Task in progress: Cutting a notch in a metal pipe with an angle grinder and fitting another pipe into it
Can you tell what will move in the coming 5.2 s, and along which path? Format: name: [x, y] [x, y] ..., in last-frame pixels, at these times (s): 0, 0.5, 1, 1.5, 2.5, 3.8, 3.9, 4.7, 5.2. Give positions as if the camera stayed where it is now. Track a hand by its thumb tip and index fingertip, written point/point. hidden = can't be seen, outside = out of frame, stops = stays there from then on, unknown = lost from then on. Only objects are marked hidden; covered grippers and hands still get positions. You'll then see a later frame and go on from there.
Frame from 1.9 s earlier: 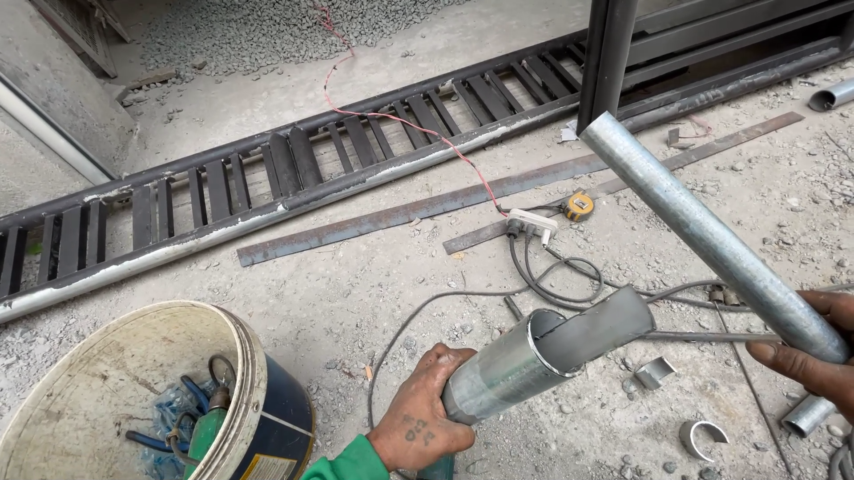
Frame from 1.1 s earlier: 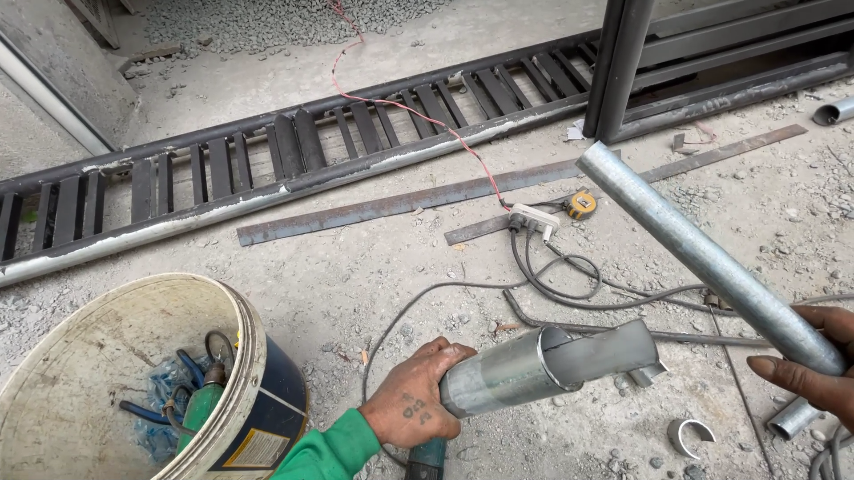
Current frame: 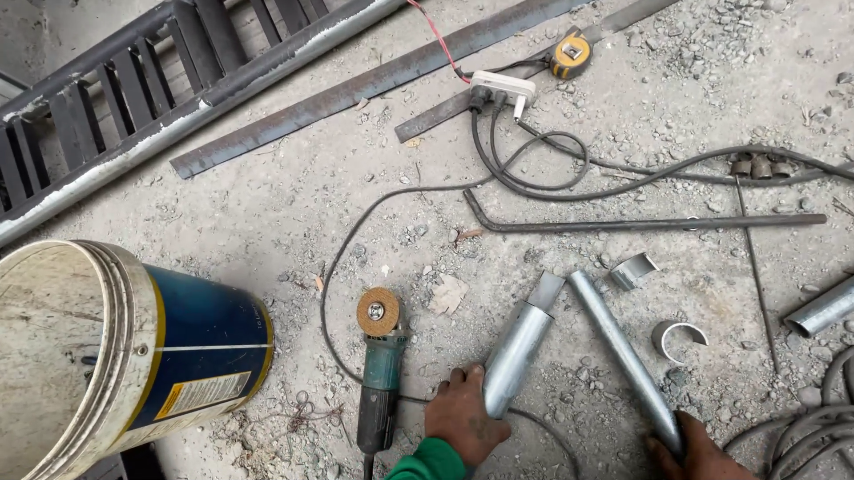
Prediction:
wide notched steel pipe: [500, 380] [506, 375] [506, 375] [506, 375] [486, 380] [461, 332] [461, 331] [454, 331] [454, 331]
narrow galvanized steel pipe: [631, 369] [624, 365] [643, 397] [643, 397] [643, 397] [643, 397] [643, 397] [643, 391] [640, 388]
teal angle grinder: [382, 367] [382, 367] [382, 367] [378, 370] [516, 422] [565, 448] [566, 446] [441, 446] [435, 448]
left hand: [509, 431]/[478, 369] [446, 384]/[399, 366] [453, 386]/[408, 362] [420, 376]/[368, 372] [490, 427]/[460, 395] [465, 354]/[457, 310] [462, 351]/[453, 307] [448, 477]/[457, 416] [465, 457]/[455, 378]
right hand: [646, 438]/[678, 416] [637, 411]/[654, 385] [518, 420]/[524, 400] [516, 419]/[522, 397] [505, 436]/[497, 409] [560, 479]/[555, 439] [560, 477]/[554, 434] [634, 415]/[655, 388] [653, 434]/[662, 401]

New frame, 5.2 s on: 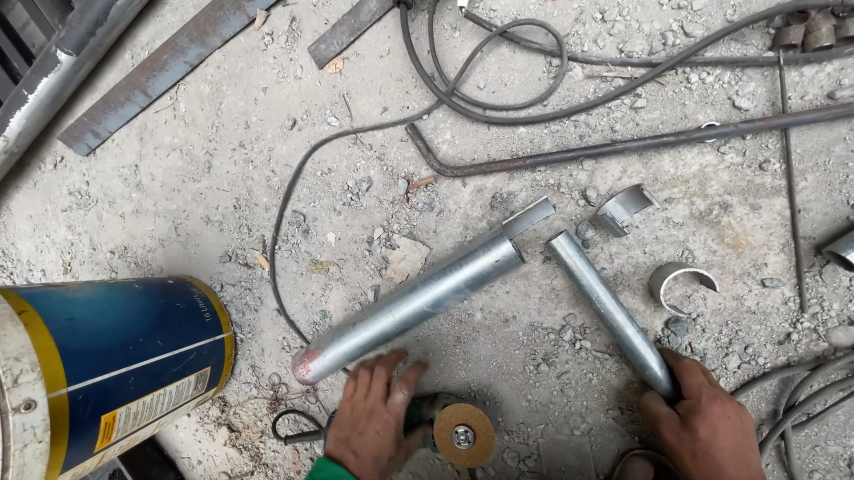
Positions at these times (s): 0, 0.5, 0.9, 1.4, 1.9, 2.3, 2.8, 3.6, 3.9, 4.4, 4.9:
wide notched steel pipe: [420, 296] [418, 280] [422, 286] [414, 269] [404, 260] [403, 264] [407, 286] [384, 282] [382, 279] [393, 284] [400, 273]
narrow galvanized steel pipe: [634, 344] [641, 352] [654, 354] [644, 367] [629, 409] [629, 409] [606, 393] [610, 386] [612, 373] [614, 375] [649, 375]
C-shaped steel pipe offcut ring: [683, 287] [683, 287] [683, 287] [683, 287] [680, 283] [682, 219] stops
left hand: [439, 436]/[421, 355] [432, 309]/[402, 262] [415, 322]/[415, 268] [406, 314]/[406, 257] [393, 293]/[388, 243] [392, 293]/[394, 242] [404, 314]/[400, 263] [393, 298]/[386, 260] [388, 299]/[393, 257] [392, 311]/[390, 267] [397, 299]/[397, 246]
right hand: [647, 397]/[660, 354] [650, 401]/[661, 359] [665, 409]/[676, 366] [658, 422]/[665, 379] [654, 319]/[713, 248] [661, 263]/[731, 176] [599, 415]/[608, 378] [634, 425]/[633, 375] [627, 424]/[643, 378] [637, 432]/[638, 399] [654, 432]/[670, 409]

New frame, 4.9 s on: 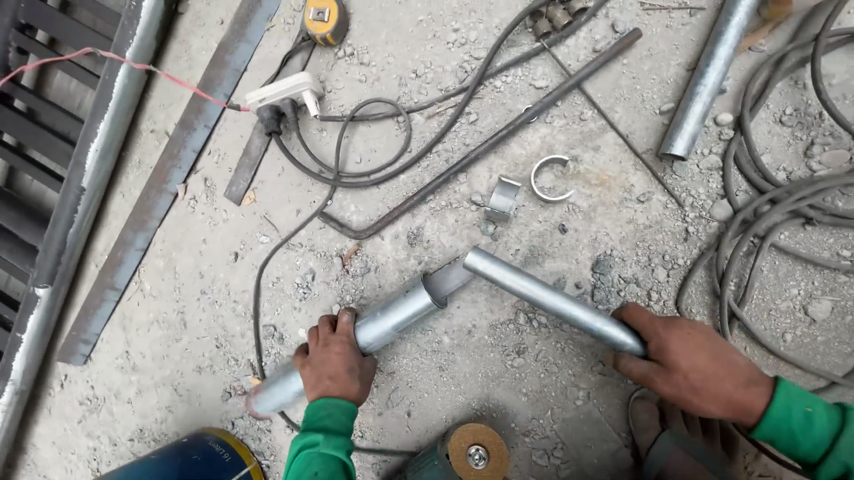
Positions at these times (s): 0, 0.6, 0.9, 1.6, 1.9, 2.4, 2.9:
wide notched steel pipe: [367, 333] [373, 324] [377, 325] [386, 338] [374, 329] [379, 336] [373, 340]
narrow galvanized steel pipe: [583, 317] [527, 294] [533, 310] [556, 353] [559, 347] [528, 306] [511, 291]
left hand: [370, 356]/[351, 312] [386, 343]/[361, 306] [394, 339]/[358, 310] [393, 354]/[368, 324] [381, 350]/[360, 314] [397, 352]/[370, 314] [399, 347]/[369, 312]
right hand: [616, 364]/[622, 337] [543, 339]/[552, 315] [550, 355]/[555, 336] [581, 402]/[584, 374] [590, 391]/[589, 358] [555, 357]/[561, 325] [534, 338]/[541, 316]

